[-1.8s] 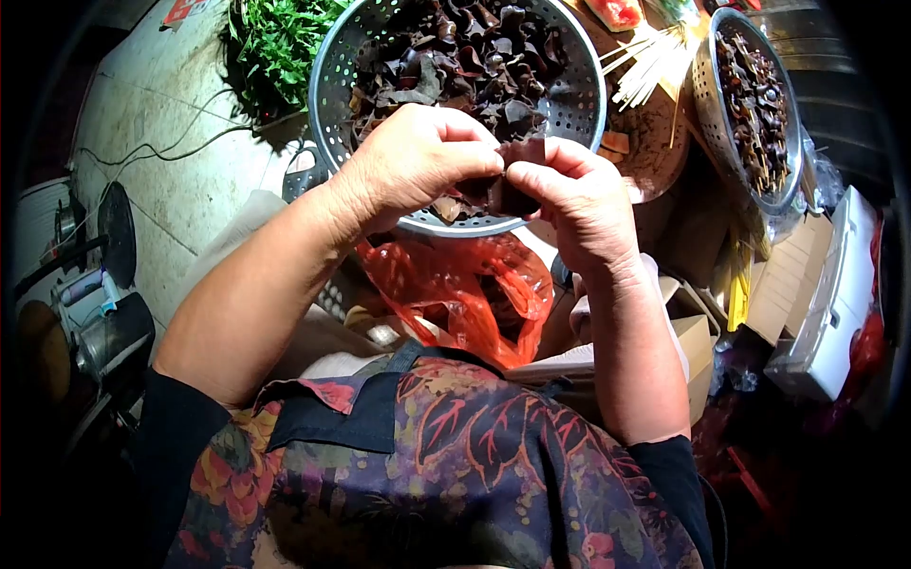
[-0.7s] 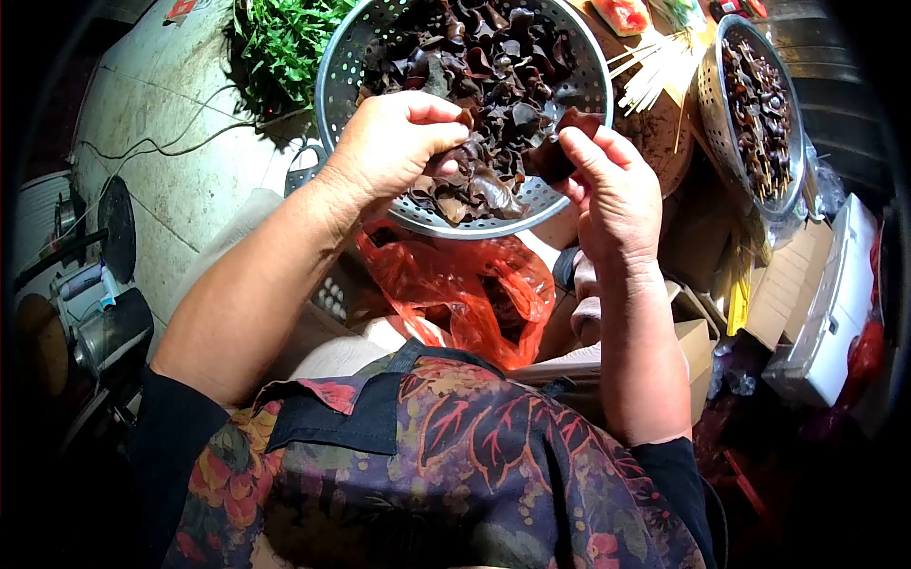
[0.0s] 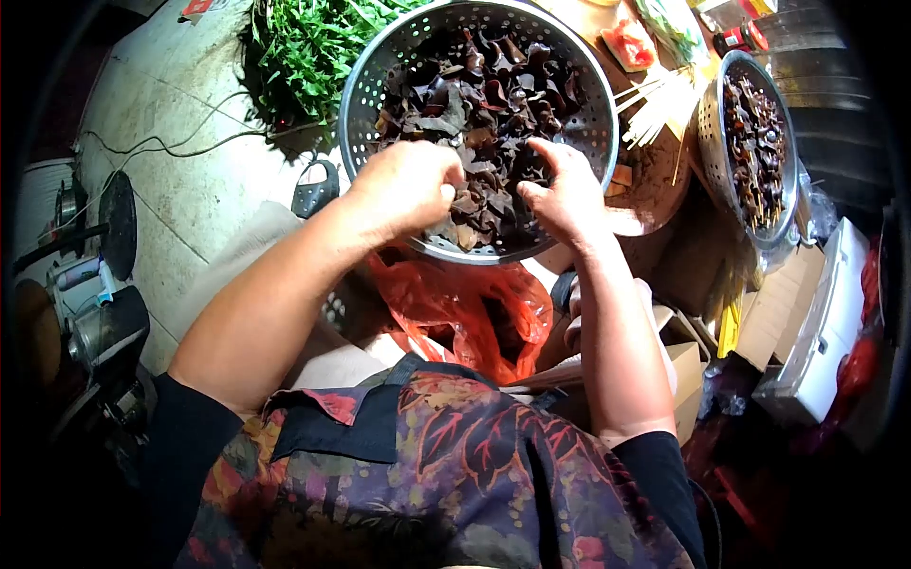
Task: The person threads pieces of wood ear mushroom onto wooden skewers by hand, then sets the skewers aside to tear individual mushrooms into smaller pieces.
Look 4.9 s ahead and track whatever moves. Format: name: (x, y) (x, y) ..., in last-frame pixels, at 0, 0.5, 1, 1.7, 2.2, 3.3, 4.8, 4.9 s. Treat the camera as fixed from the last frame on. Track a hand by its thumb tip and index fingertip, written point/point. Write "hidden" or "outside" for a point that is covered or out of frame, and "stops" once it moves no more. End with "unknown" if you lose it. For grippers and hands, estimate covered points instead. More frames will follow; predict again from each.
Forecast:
handful of wood ear mushrooms: (481, 83) (481, 83) (481, 83) (492, 84) (517, 59) (481, 143) hidden hidden
large glossy wood ear mushroom: hidden hidden hidden hidden hidden (455, 74) (518, 87) (538, 98)
left hand: (447, 188)/(454, 175) (425, 177)/(433, 143) (426, 202)/(430, 183) (485, 87)/(472, 76) (508, 94)/(514, 50) (463, 83)/(461, 81) (518, 112)/(516, 106) (528, 135)/(531, 110)
right hand: (529, 185)/(538, 143) (482, 235)/(474, 214) (534, 166)/(560, 136) (477, 144)/(505, 104) (524, 134)/(543, 60) (540, 157)/(548, 115) (517, 158)/(512, 147) (519, 170)/(517, 148)

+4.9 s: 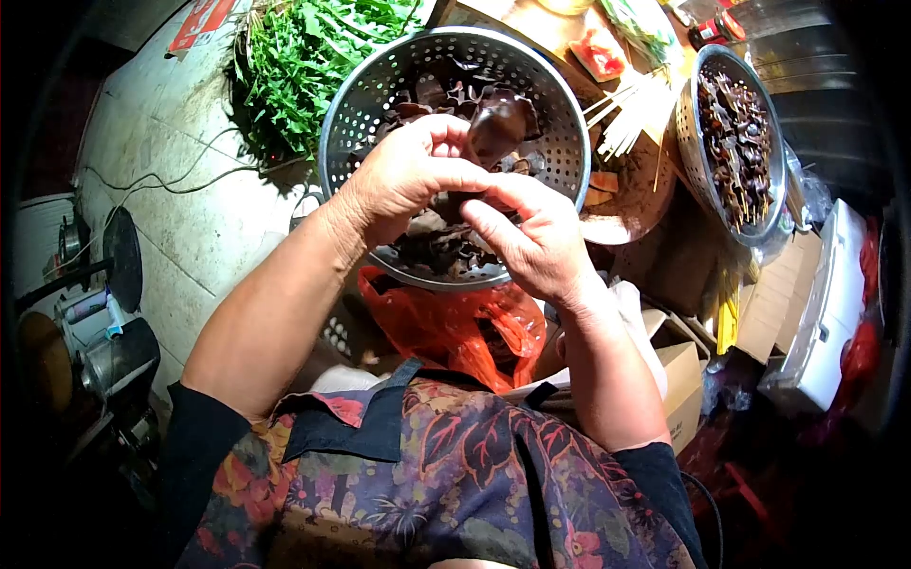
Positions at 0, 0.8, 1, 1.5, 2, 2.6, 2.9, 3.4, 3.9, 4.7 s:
large glossy wood ear mushroom: (491, 137) (514, 194) (499, 211) (514, 232) (501, 226) (490, 233) (485, 271) (479, 279) (479, 287) (491, 259)
left hand: (482, 175)/(488, 147) (486, 209)/(494, 164) (481, 200)/(493, 147) (478, 250)/(494, 203) (488, 218)/(491, 177) (479, 223)/(489, 185) (480, 264)/(495, 226) (493, 248)/(492, 253) (494, 241)/(499, 247) (505, 257)/(502, 249)
right hand: (476, 210)/(475, 188) (537, 217)/(536, 186) (530, 233)/(517, 192) (550, 202)/(532, 189) (543, 204)/(527, 186) (527, 227)/(514, 208) (500, 247)/(500, 239) (504, 255)/(502, 248) (511, 250)/(510, 241) (536, 210)/(525, 205)

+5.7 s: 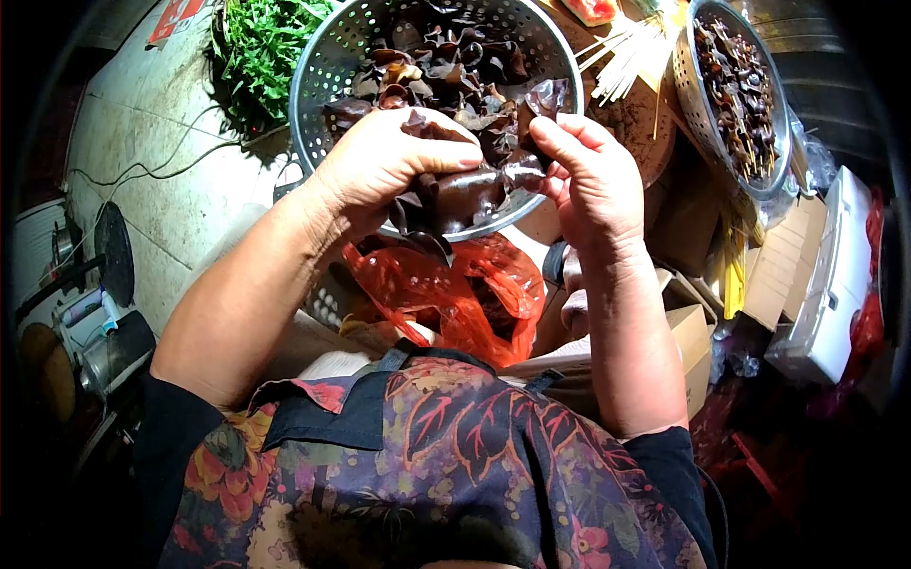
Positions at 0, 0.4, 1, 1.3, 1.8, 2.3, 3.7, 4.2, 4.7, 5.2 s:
large glossy wood ear mushroom: (453, 185) (438, 171) (454, 161) (465, 199) (459, 195) (460, 210) (466, 178) (444, 163) (434, 168) (465, 176)
left hand: (474, 157)/(473, 151) (445, 145)/(461, 130) (441, 134)/(452, 123) (464, 175)/(469, 156) (470, 166)/(464, 179) (475, 170)/(482, 172) (488, 178)/(491, 161) (464, 127)/(462, 127) (447, 120)/(460, 124) (464, 167)/(474, 158)
right hand: (544, 125)/(541, 121) (503, 136)/(508, 124) (515, 157)/(510, 148) (472, 176)/(470, 168) (490, 166)/(488, 155) (488, 172)/(488, 158) (506, 151)/(503, 151) (554, 115)/(546, 108) (480, 151)/(483, 140) (537, 124)/(525, 130)

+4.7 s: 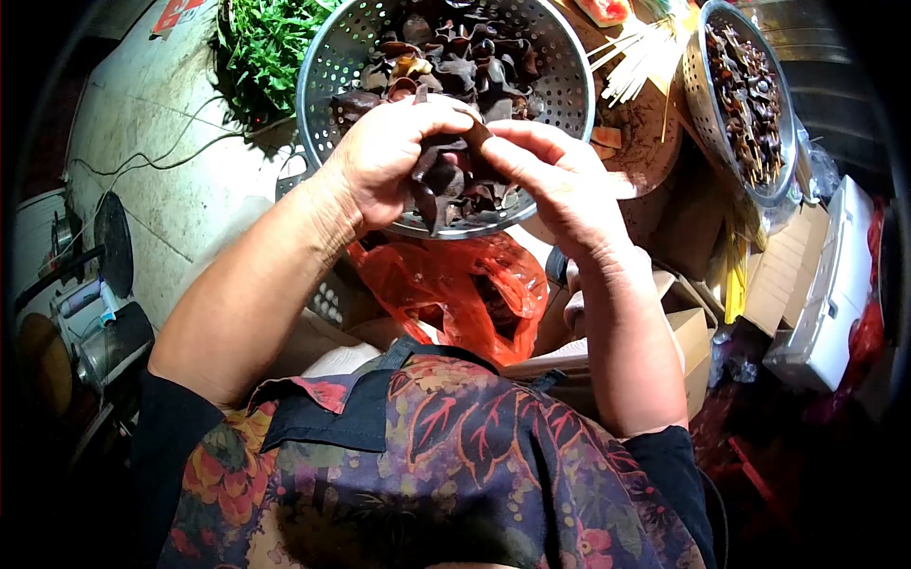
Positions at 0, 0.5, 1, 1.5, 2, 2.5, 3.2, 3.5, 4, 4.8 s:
large glossy wood ear mushroom: (446, 164) (477, 173) (470, 163) (478, 163) (477, 172) (482, 177) (483, 187) (456, 158) (463, 148) (495, 147)
left hand: (461, 116)/(474, 120) (478, 164)/(487, 156) (490, 139)/(496, 140) (500, 140)/(505, 131) (499, 132)/(489, 148) (510, 145)/(509, 159) (497, 136)/(492, 145) (475, 117)/(477, 119) (467, 106)/(471, 116) (499, 112)/(509, 106)
right hand: (494, 148)/(495, 137) (553, 123)/(539, 129) (529, 137)/(519, 138) (520, 143)/(511, 130) (513, 148)/(511, 145) (510, 149)/(515, 153) (509, 160)/(519, 150) (539, 149)/(540, 138) (500, 148)/(499, 140) (548, 120)/(549, 119)

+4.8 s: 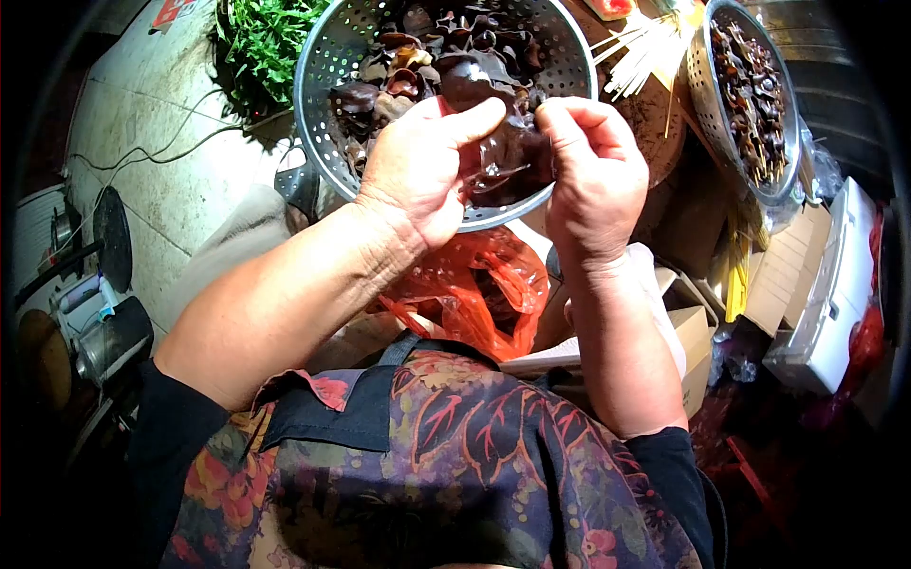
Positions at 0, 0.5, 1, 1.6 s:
large glossy wood ear mushroom: (495, 138) (467, 119) (507, 149) (504, 164)
left hand: (500, 102)/(511, 97) (453, 74)/(466, 73) (514, 151)/(527, 136) (505, 144)/(507, 142)
right hand: (551, 111)/(551, 110) (566, 107)/(564, 94) (526, 129)/(523, 137) (519, 138)/(515, 134)

